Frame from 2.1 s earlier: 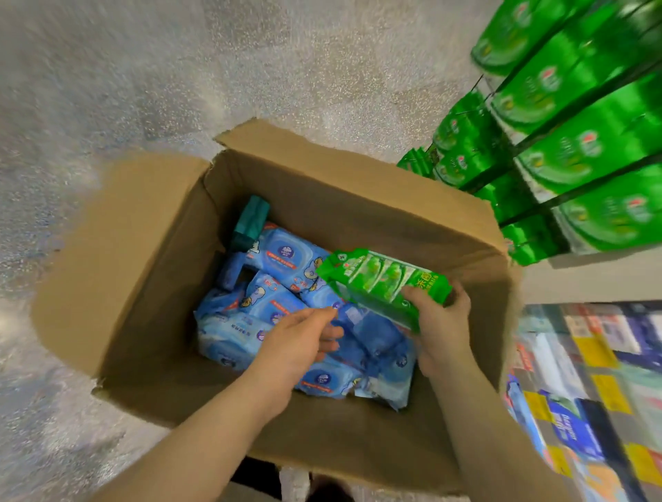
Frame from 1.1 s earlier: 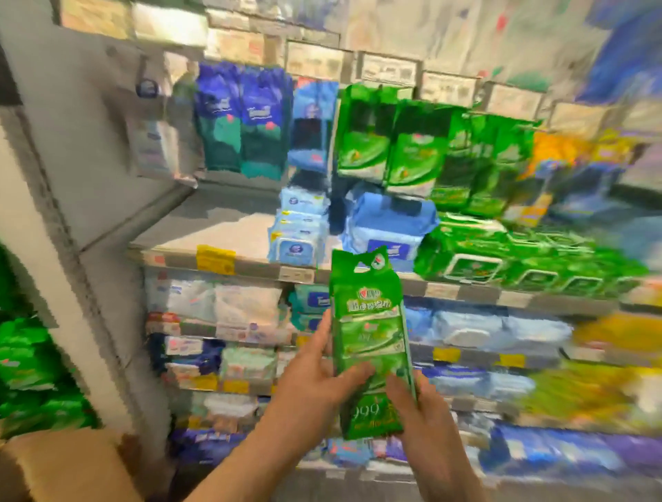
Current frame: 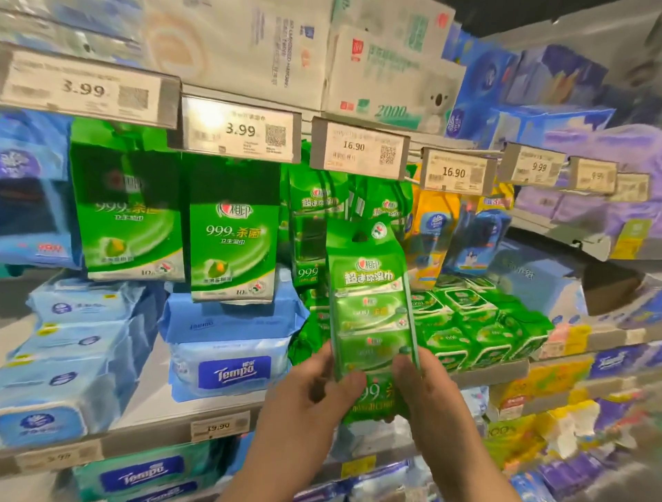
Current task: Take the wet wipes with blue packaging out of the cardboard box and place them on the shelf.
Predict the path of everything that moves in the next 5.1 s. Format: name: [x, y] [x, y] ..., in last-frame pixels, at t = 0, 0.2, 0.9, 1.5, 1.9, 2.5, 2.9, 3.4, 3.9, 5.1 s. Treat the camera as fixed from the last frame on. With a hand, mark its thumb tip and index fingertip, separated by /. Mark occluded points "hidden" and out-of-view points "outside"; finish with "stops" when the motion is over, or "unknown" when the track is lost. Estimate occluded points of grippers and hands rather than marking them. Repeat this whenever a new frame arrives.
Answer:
green wet wipes multipack: [369, 321] [371, 293] [378, 259] [376, 257] [353, 245] [341, 249] [332, 241] [331, 244] [331, 244] hidden
left hand: [368, 368]/[374, 339] [367, 344]/[363, 311] [357, 300]/[361, 280] [357, 292]/[356, 270] [332, 278]/[335, 263] [343, 313]/[312, 277] [350, 318]/[312, 282] [330, 392]/[280, 358] outside unknown
right hand: [400, 349]/[377, 351] [394, 320]/[372, 322] [386, 285]/[362, 284] [385, 277]/[365, 274] [362, 261]/[348, 261] [336, 273]/[350, 255] [325, 287]/[350, 262] [339, 339]/[361, 297] outside/[212, 470] unknown

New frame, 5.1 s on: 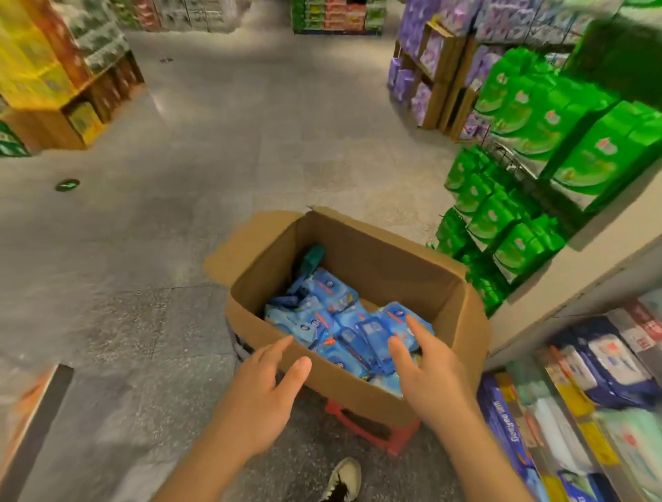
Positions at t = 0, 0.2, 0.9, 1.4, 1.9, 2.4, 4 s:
blue Vinda wipes packet: [354, 345] [354, 345] [354, 345] [374, 328] [313, 293] [289, 306] [285, 288]
left hand: [306, 353]/[293, 329] [307, 310]/[301, 298] [323, 293]/[320, 293] [310, 286]/[313, 288] [310, 280]/[314, 282] [292, 292]/[291, 286] [289, 279]/[286, 275]
right hand: [393, 335]/[407, 311] [391, 308]/[401, 290] [339, 340]/[353, 321] [350, 334]/[358, 322] [311, 291]/[318, 292] [296, 282]/[301, 287] [300, 303]/[305, 311]

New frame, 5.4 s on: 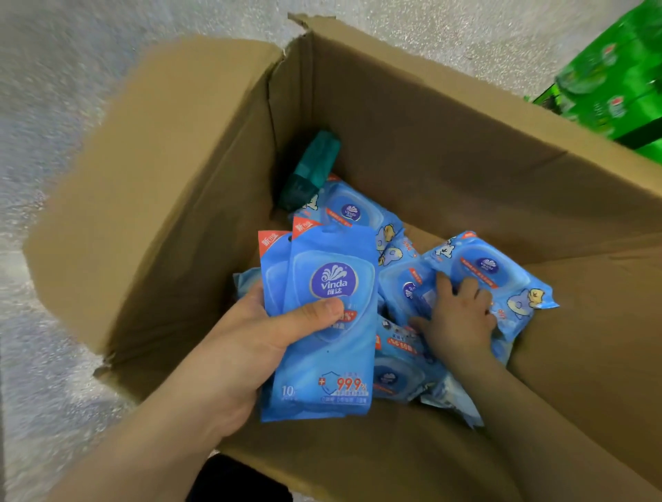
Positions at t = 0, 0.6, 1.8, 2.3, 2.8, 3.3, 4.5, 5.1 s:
blue Vinda wipes packet: [440, 305] outside hidden hidden hidden hidden hidden hidden
blue Vinda wipes packet: [275, 285] [421, 335] hidden hidden hidden hidden hidden hidden
left hand: [340, 319]/[336, 283] [555, 440]/[447, 317] unknown
right hand: [410, 319]/[444, 276] outside unknown

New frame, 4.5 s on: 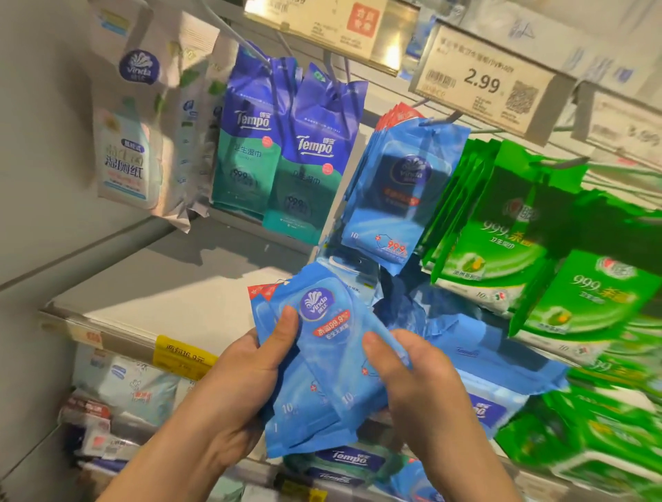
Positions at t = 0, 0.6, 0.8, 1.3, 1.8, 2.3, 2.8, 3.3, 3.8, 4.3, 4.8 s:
blue Vinda wipes packet: [336, 342] [448, 217] [455, 196] [411, 208] [394, 197] [399, 192] stops
blue Vinda wipes packet: [298, 378] [292, 351] [286, 347] [282, 347] [280, 351] [288, 352] [355, 284] [454, 200] [413, 232] [473, 184] [426, 210]
blue Vinda wipes packet: hidden hidden hidden hidden hidden [267, 385] [268, 360] [269, 355] [265, 357] [268, 369] [272, 369]
left hand: [297, 311]/[321, 321] [298, 324]/[306, 313] [292, 325]/[302, 314] [277, 331]/[290, 319] [282, 333]/[291, 318] [293, 333]/[304, 328] [273, 325]/[285, 318] [275, 329]/[284, 319] [271, 331]/[281, 322] [273, 344]/[282, 331] [278, 347]/[289, 330]
right hand: [359, 333]/[358, 352] [498, 255]/[468, 267] [500, 233]/[470, 256] [423, 262]/[408, 286] [402, 255]/[382, 275] [288, 347]/[308, 374] [378, 310]/[379, 313] [473, 234]/[465, 253] [432, 252]/[424, 272] [487, 236]/[482, 241] [437, 234]/[424, 253]

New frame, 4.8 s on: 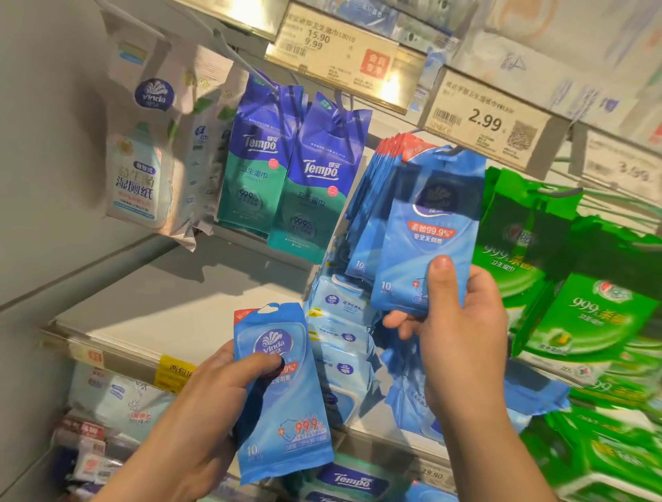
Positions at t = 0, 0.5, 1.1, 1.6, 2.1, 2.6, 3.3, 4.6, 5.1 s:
blue Vinda wipes packet: [429, 233] [408, 226] [408, 226] hidden hidden hidden hidden hidden hidden
blue Vinda wipes packet: [280, 391] [276, 361] [369, 269] [443, 235] [419, 234] [417, 241] stops
left hand: [285, 368]/[295, 351] [286, 341]/[291, 323] [350, 309]/[368, 283] [408, 261]/[414, 287] [383, 268]/[378, 281] [304, 380]/[309, 372] unknown
right hand: [441, 257]/[428, 275] [369, 307]/[352, 334] [385, 331]/[371, 320] [440, 285]/[419, 280] [415, 289]/[393, 295] [367, 383]/[357, 398] outside unknown

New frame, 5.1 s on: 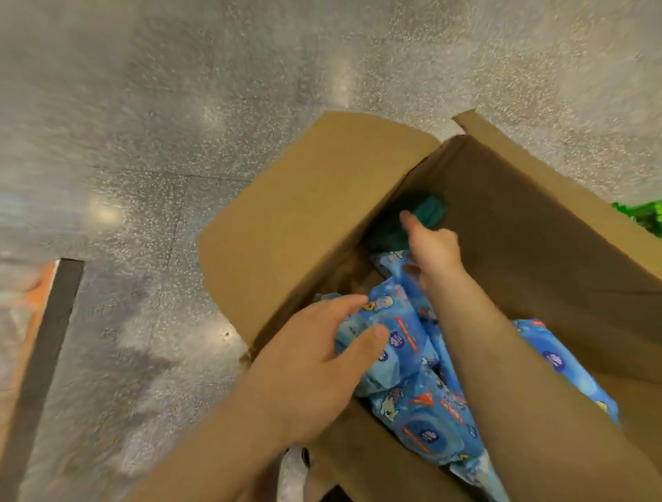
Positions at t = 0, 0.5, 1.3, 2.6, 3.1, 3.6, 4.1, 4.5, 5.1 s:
teal and purple Tempo wipes pack: [412, 223] [435, 264] hidden hidden hidden hidden hidden hidden hidden
left hand: [381, 326]/[370, 288] [375, 361]/[369, 318] unknown
right hand: [403, 212]/[424, 234] [451, 282]/[453, 275] unknown

